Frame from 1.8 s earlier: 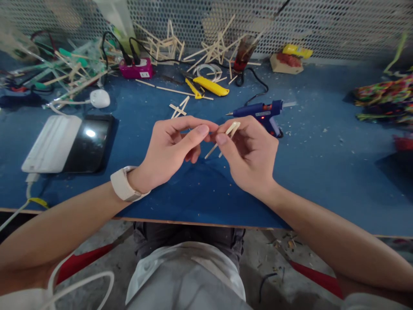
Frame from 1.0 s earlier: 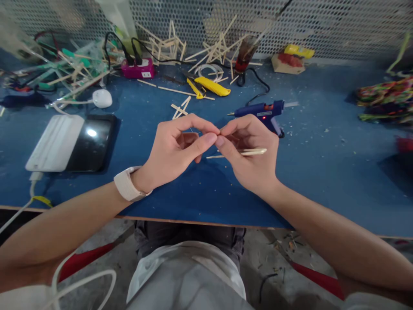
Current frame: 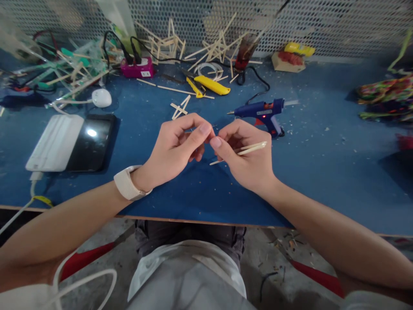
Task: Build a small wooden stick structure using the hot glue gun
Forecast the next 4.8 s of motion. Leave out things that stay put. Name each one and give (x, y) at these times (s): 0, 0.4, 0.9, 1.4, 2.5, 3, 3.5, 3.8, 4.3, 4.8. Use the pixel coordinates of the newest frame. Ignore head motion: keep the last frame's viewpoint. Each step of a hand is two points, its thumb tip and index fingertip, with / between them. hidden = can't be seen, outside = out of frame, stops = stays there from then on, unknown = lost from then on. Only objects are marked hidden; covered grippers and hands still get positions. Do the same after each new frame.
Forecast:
V-shaped pair of wooden sticks: (243, 152) (250, 163) (249, 160) (251, 165) (250, 159) (248, 154) (233, 151) (226, 148) (210, 145) (211, 147)
left hand: (222, 127)/(210, 144) (238, 184)/(223, 159) (236, 184)/(218, 164) (235, 179)/(222, 162) (226, 164)/(223, 158) (230, 160)/(221, 151) (232, 162)/(225, 145) (229, 150)/(224, 146) (222, 140)/(215, 138) (220, 140)/(216, 138)
right hand: (205, 146)/(217, 148) (204, 165)/(220, 159) (204, 167)/(223, 160) (201, 170)/(224, 167) (204, 163)/(226, 165) (205, 154)/(225, 160) (197, 150)/(221, 161) (199, 154)/(216, 158) (201, 156)/(212, 145) (205, 150)/(213, 143)

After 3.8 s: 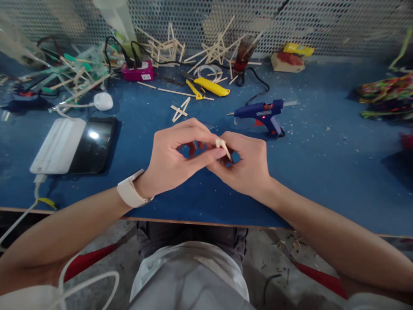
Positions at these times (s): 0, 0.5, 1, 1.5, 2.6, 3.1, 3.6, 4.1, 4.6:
V-shaped pair of wooden sticks: (225, 150) (209, 147) (210, 148) (210, 149) (240, 226) (216, 153) (213, 159) (212, 158) (212, 156)
left hand: (229, 152)/(224, 148) (221, 142)/(215, 139) (219, 141)/(215, 140) (218, 139)/(215, 138) unknown
right hand: (199, 155)/(216, 160) (201, 158)/(211, 147) (205, 152)/(212, 145) (205, 151)/(210, 143) (234, 219)/(231, 223) (213, 158)/(214, 161) (205, 156)/(214, 153) stops

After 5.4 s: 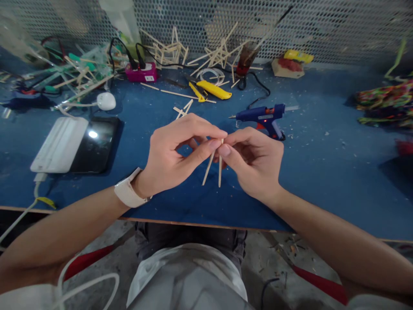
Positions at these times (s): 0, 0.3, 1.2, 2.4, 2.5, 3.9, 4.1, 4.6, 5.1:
V-shaped pair of wooden sticks: (215, 162) (216, 161) (218, 160) (223, 161) (221, 164) (225, 155) (221, 156) stops
left hand: (222, 142)/(225, 139) (220, 142)/(230, 140) (213, 150)/(244, 147) (222, 157)/(242, 150) (227, 163)/(239, 151) (229, 152)/(226, 152) (227, 147)/(226, 148) (221, 145)/(228, 147) (218, 150)/(233, 151)
right hand: (209, 155)/(219, 150) (214, 152)/(218, 147) (217, 155)/(222, 148) (221, 159)/(224, 152) (218, 162)/(223, 153) (213, 166)/(222, 155) (214, 159)/(223, 148) (214, 155)/(218, 147) (219, 150)/(220, 148)

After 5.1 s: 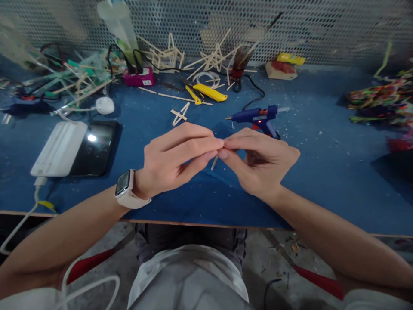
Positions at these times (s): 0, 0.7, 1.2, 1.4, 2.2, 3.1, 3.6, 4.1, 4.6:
V-shaped pair of wooden sticks: (216, 158) (215, 160) (212, 147) (210, 136) (205, 149) (207, 160) (205, 165) stops
cross-shaped wooden stick piece: (180, 115) (180, 115) (180, 115) (180, 115) (180, 115) (180, 115) (180, 115) (193, 120) (199, 139)
left hand: (212, 151)/(226, 152) (207, 151)/(227, 144) (211, 147)/(220, 133) (216, 147)/(215, 134) (216, 135)/(208, 134) (209, 129)/(210, 129) (177, 120)/(179, 112) (193, 119)/(195, 120) (200, 135)/(204, 120)
right hand: (214, 151)/(215, 149) (213, 153)/(216, 152) (218, 141)/(216, 140) (215, 142)/(209, 144) (201, 150)/(209, 146) (205, 145)/(208, 147) (206, 141)/(208, 144) (206, 144)/(211, 129) (209, 140)/(199, 135)

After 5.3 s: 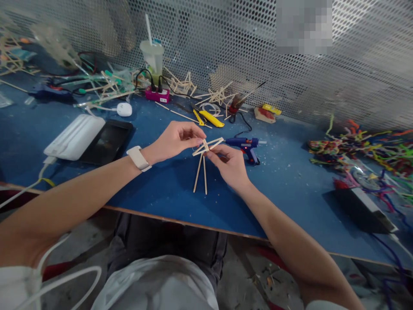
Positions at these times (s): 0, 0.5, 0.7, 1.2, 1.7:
left hand: (205, 141)/(204, 140) (206, 141)/(204, 142) (204, 138)/(205, 140) (197, 150)/(205, 146) (192, 146)/(203, 142)

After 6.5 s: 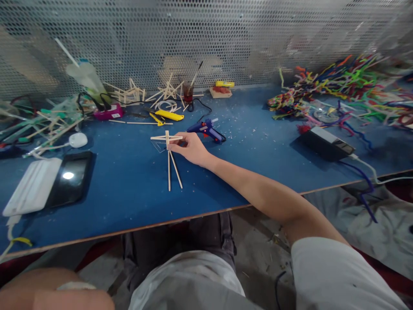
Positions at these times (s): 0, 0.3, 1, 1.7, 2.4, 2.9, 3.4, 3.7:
cross-shaped wooden stick piece: (167, 138) (167, 138) (169, 138) (169, 143) (163, 137) stops
blue hot glue gun: (204, 127) (204, 127) (204, 127) (204, 127) (204, 127) (202, 129) (192, 139) (191, 138)
right hand: (165, 146)/(168, 146) (165, 146)/(168, 147) (167, 146)/(169, 146) (165, 150)/(170, 149) (219, 107)/(220, 99) (197, 140)/(202, 138) (188, 142)/(195, 149) (185, 142)/(197, 148)

